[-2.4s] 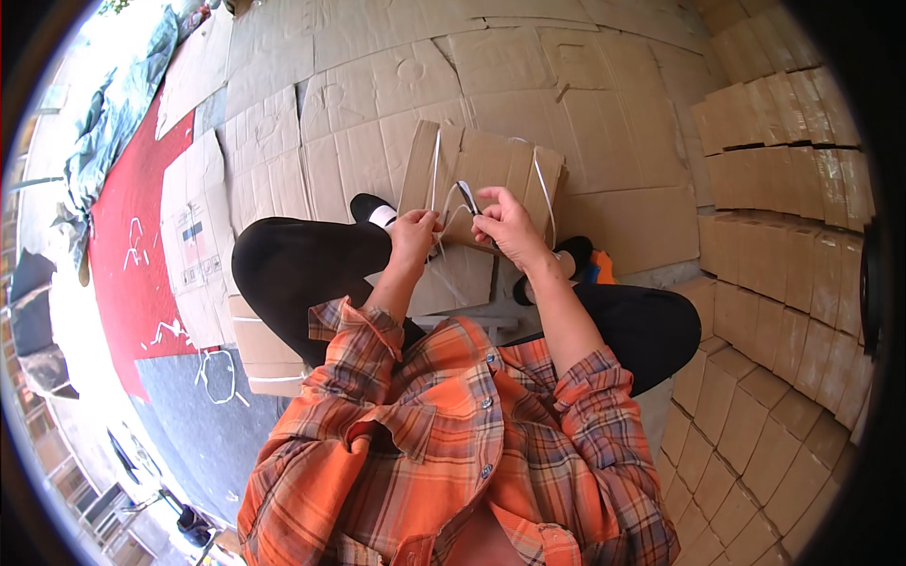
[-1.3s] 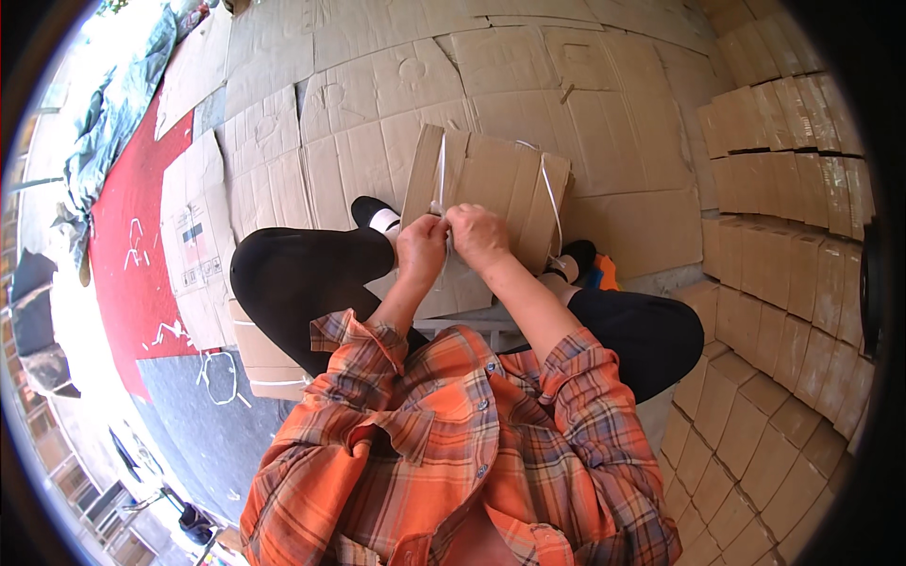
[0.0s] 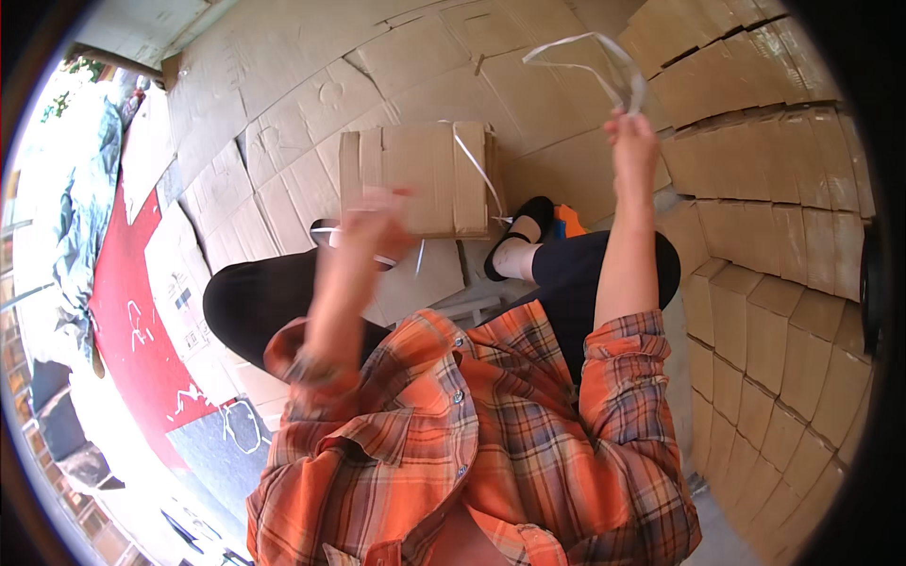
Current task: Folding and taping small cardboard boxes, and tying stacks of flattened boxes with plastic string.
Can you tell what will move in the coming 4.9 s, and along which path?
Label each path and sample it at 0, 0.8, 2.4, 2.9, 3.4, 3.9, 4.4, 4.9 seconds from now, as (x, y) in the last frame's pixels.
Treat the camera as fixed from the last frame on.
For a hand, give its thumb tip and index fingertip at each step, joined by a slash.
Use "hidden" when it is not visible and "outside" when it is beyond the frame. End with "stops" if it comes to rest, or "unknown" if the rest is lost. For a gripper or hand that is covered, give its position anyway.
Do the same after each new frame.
white plastic string: (592, 59) (526, 198) (483, 177) (426, 189) (308, 224) (493, 133) (474, 108) (410, 183)
white plastic string: (477, 167) (481, 191) (417, 278) (218, 397) (205, 298) (358, 227) (448, 202) (272, 347)
small dark cutting blade: (624, 109) (505, 230) (470, 210) (478, 162) (326, 284) (522, 159) (458, 193) (410, 222)
left hand: (391, 224)/(401, 219) (502, 242)/(505, 240) (486, 293)/(486, 290) unknown
right hand: (620, 119)/(609, 115) (523, 228)/(522, 228) (479, 228)/(475, 206) (466, 184)/(459, 176) (322, 319)/(318, 315) (476, 189)/(485, 203) (500, 144)/(503, 177) (388, 246)/(384, 257)

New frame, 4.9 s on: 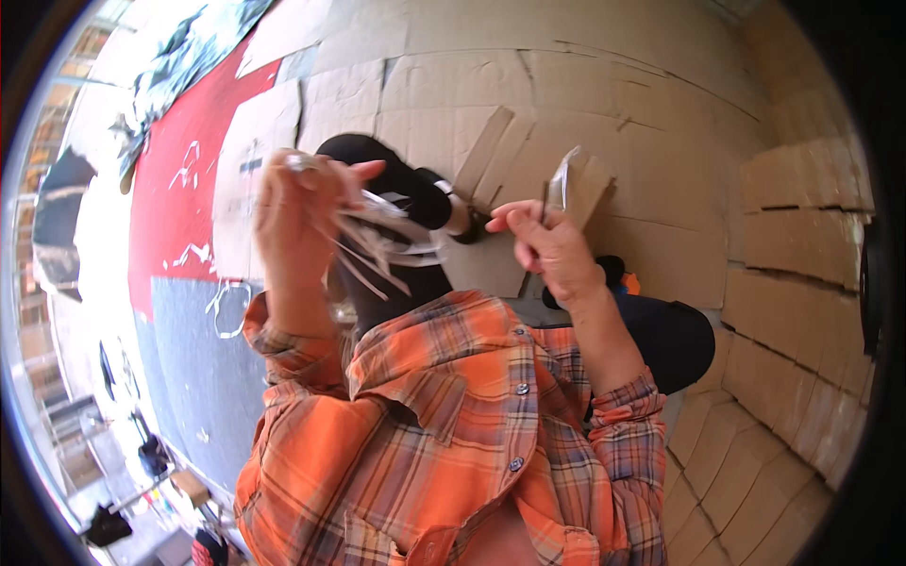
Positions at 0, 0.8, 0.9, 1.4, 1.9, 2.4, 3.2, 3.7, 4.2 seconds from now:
white plastic string: (565, 173) (555, 184) (569, 188) (567, 188) (578, 190) (588, 198) (588, 207) (587, 202) (567, 205)
small dark cutting blade: (546, 202) (585, 208) (586, 218) (578, 222) (591, 222) (587, 225) (597, 240) (587, 238) (574, 231)
left hand: (271, 170)/(312, 184) (369, 340)/(361, 329) (368, 339)/(364, 334) (330, 273)/(346, 264) (488, 182)/(517, 166) (528, 218)/(546, 186) (535, 270)/(560, 268) (531, 251)/(549, 222) (531, 221)/(534, 190)
right hand: (519, 211)/(506, 219) (567, 221)/(560, 218) (574, 229)/(570, 221) (562, 237)/(560, 232) (565, 230)/(563, 227) (561, 230)/(560, 232) (564, 253)/(559, 243) (552, 251)/(556, 233) (552, 249)/(550, 226)

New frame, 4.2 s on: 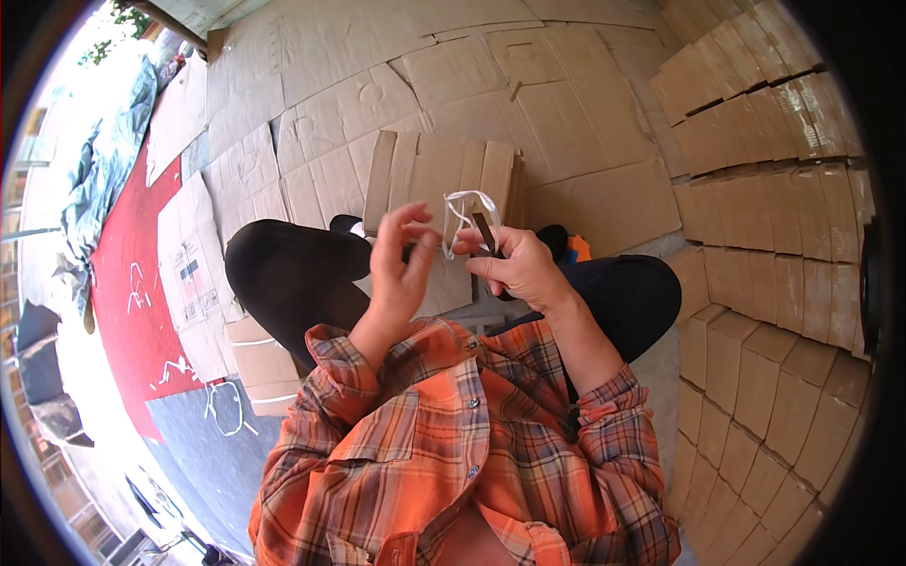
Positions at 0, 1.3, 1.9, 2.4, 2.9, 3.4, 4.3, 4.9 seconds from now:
stack of flattened cardboard boxes: (442, 187) (442, 187) (442, 187) (442, 187) (442, 187) (442, 187) (458, 205) (458, 195)
white plastic string: (469, 212) hidden (198, 285) hidden hidden hidden hidden hidden
small dark cutting blade: (486, 235) (433, 249) (76, 290) (320, 265) hidden hidden hidden hidden
left hand: (438, 243)/(430, 213) (442, 255)/(437, 243) (107, 291)/(109, 277) (315, 283)/(318, 283) (259, 263)/(262, 259) (333, 143)/(334, 144) (385, 205)/(400, 213) (401, 195)/(416, 204)
right hand: (469, 263)/(460, 239) (456, 246)/(457, 238) (522, 203)/(515, 192) (531, 209)/(524, 199) (521, 212)/(521, 202) (533, 197)/(533, 200) (514, 224)/(496, 225) (518, 188)/(503, 198)

